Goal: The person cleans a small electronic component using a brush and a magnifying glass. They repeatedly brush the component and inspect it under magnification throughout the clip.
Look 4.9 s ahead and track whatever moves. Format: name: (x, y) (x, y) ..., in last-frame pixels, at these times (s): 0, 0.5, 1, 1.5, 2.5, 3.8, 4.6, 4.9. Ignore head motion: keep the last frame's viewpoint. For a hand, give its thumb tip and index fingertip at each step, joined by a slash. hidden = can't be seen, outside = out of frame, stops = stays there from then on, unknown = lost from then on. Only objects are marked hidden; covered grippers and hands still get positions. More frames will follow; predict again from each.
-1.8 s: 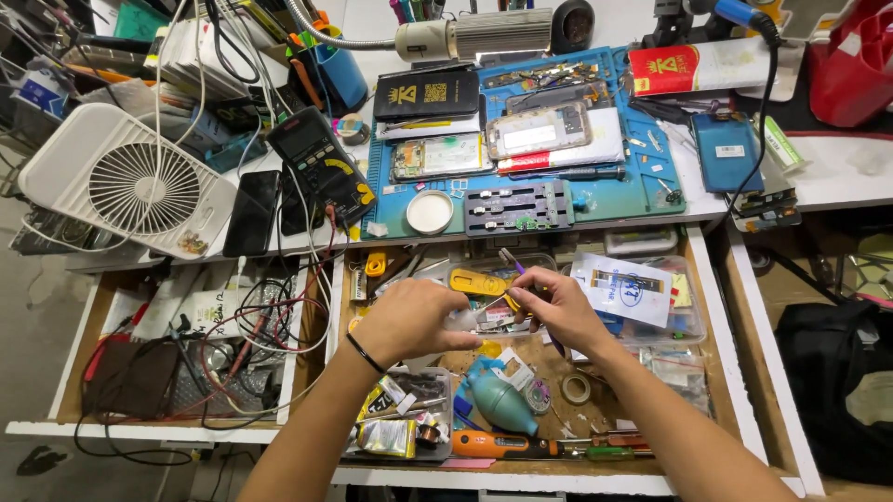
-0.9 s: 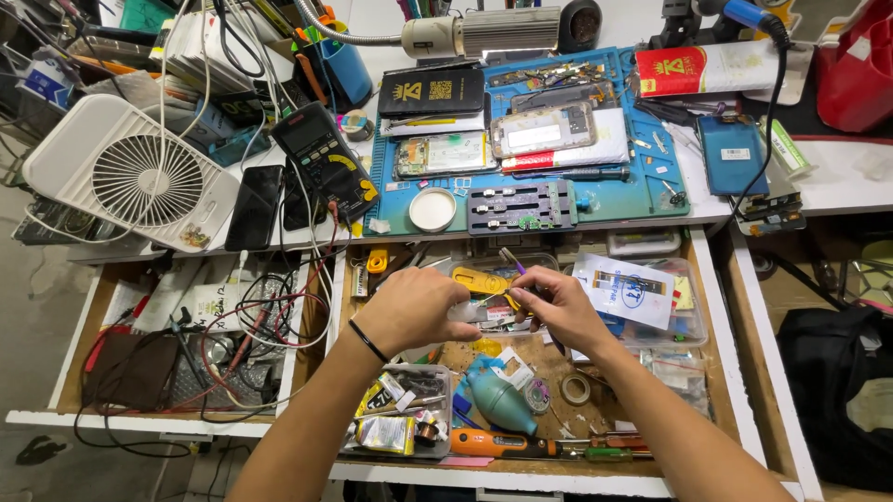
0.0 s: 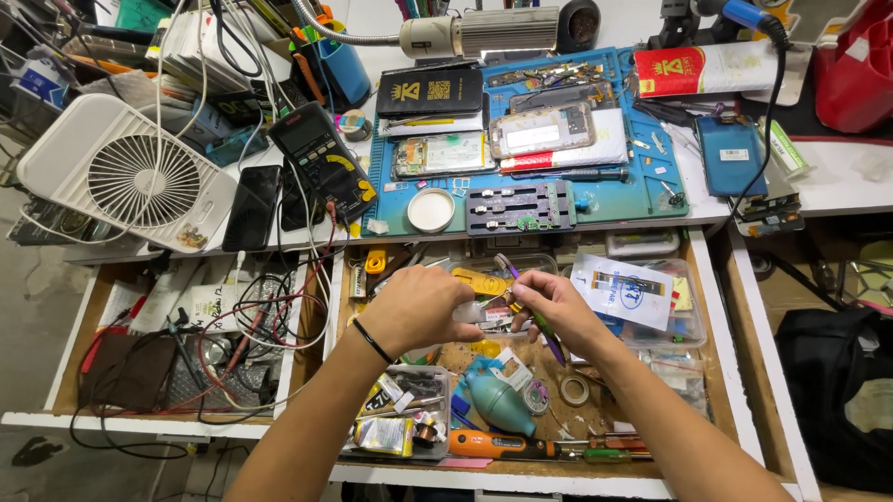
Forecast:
purple toothbrush: (532, 305) (532, 297) (531, 298) (523, 296) (542, 275) (465, 284) (481, 298) (499, 302)
translucent plastic squeeze bottle: (465, 312) (458, 311) (459, 312) (472, 286) (637, 180) stops
tiny electronic component: (509, 290) (507, 291) (508, 291) hidden hidden (529, 270) (508, 284) (519, 277)
left hand: (481, 337)/(469, 308) (473, 337)/(460, 307) (475, 338)/(464, 307) (504, 307)/(502, 268) (485, 240)/(484, 225) (484, 290)/(486, 281) (512, 288)/(509, 289) (519, 296)/(519, 279)
right hand: (511, 287)/(506, 296) (510, 292)/(504, 297) (511, 297)/(502, 297) (505, 306)/(500, 308) (521, 282)/(514, 288) (533, 276)/(528, 276) (516, 288)/(507, 290) (518, 283)/(512, 289)

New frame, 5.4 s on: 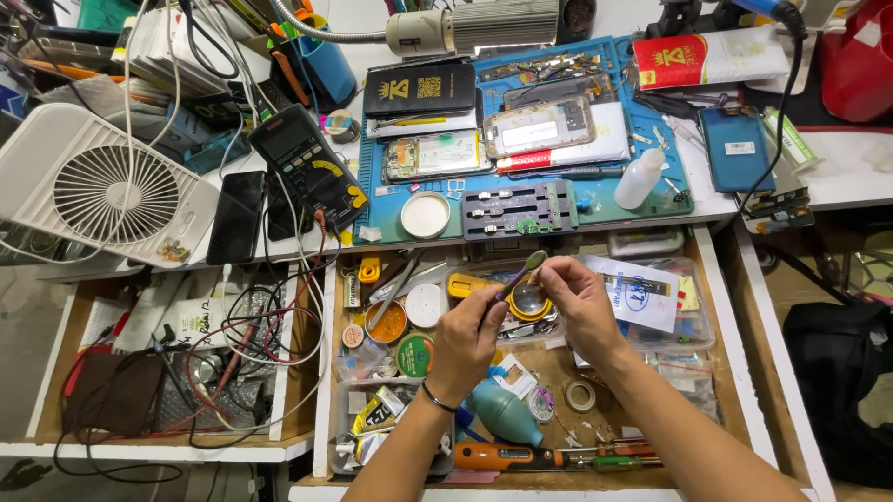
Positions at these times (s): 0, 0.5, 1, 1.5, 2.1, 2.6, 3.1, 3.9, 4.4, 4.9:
tiny electronic component: (537, 271) (537, 270) (537, 270) (537, 269) (542, 270) hidden hidden (553, 262) stops

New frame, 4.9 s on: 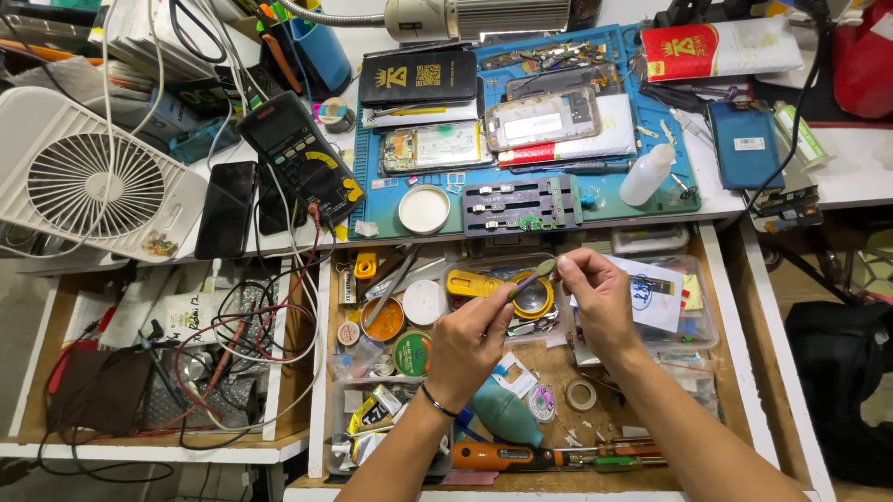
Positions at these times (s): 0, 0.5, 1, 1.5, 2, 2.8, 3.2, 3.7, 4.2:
purple toothbrush: (515, 290) (513, 290) (512, 289) (514, 290) (500, 285) (497, 299) (489, 284) (488, 281) (505, 292)
tiny electronic component: (561, 258) (557, 259) (563, 258) (570, 257) (556, 271) (506, 308) (513, 298) (523, 284) hidden
left hand: (511, 307)/(517, 285) (509, 304)/(516, 282) (506, 304)/(513, 282) (511, 306)/(517, 287) (496, 300)/(504, 280) (512, 313)/(512, 305) (507, 301)/(504, 307) (489, 288)/(505, 283) (506, 304)/(510, 288)
right hand: (558, 258)/(552, 273) (553, 262)/(547, 275) (544, 271)/(539, 284) (574, 255)/(566, 268) (560, 269)/(555, 284) (519, 311)/(515, 323) (513, 307)/(503, 322) (525, 282)/(511, 302) (539, 267)/(526, 289)

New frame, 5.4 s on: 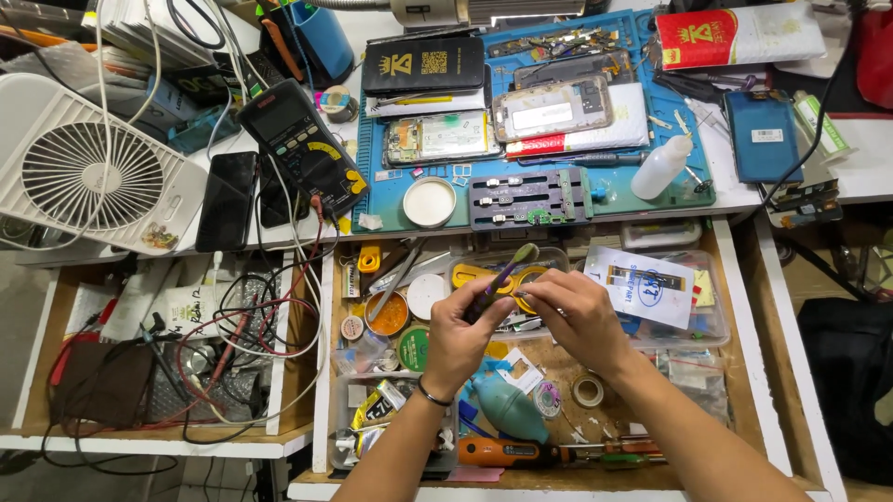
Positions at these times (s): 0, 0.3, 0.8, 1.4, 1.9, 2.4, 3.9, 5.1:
purple toothbrush: (498, 282) (504, 294) (502, 298) (499, 296) (511, 300) (499, 287) (511, 286) (527, 329)
tiny electronic component: (515, 294) (519, 301) (519, 304) (513, 298) (522, 291) (530, 285) (546, 277) (473, 212)
left hand: (516, 301)/(512, 283) (526, 305)/(521, 291) (525, 308)/(519, 297) (512, 296)/(510, 290) (518, 304)/(515, 289) (511, 307)/(504, 276) (507, 299)/(512, 289) (464, 221)/(464, 209)
right hand: (528, 293)/(518, 293) (522, 300)/(512, 298) (526, 304)/(512, 295) (525, 299)/(502, 302) (520, 299)/(510, 313) (532, 282)/(527, 302) (555, 279)/(548, 293) (532, 278)/(514, 292)

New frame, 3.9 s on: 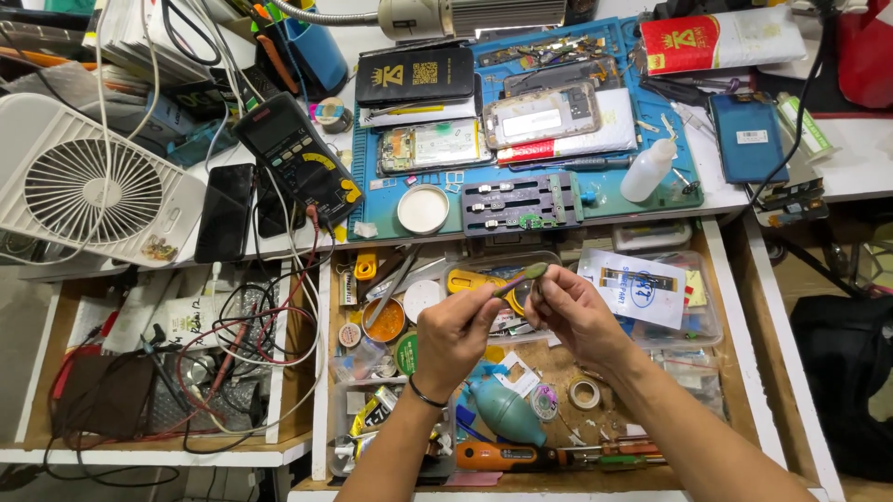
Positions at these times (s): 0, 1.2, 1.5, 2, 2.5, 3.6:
purple toothbrush: (502, 290) (520, 332) (523, 330) (527, 327) stops
tiny electronic component: (539, 280) (464, 218) (519, 116) (530, 69) (555, 233) (565, 235)
left hand: (499, 303)/(504, 292) (456, 227)/(455, 215) (516, 119)/(510, 113) (523, 83)/(519, 76) (557, 232)/(554, 222) (500, 294)/(500, 283)
right hand: (547, 282)/(541, 295) (524, 282)/(507, 296) (513, 293)/(512, 309) (508, 301)/(520, 319) (565, 243)/(554, 237) (568, 234)/(564, 234)

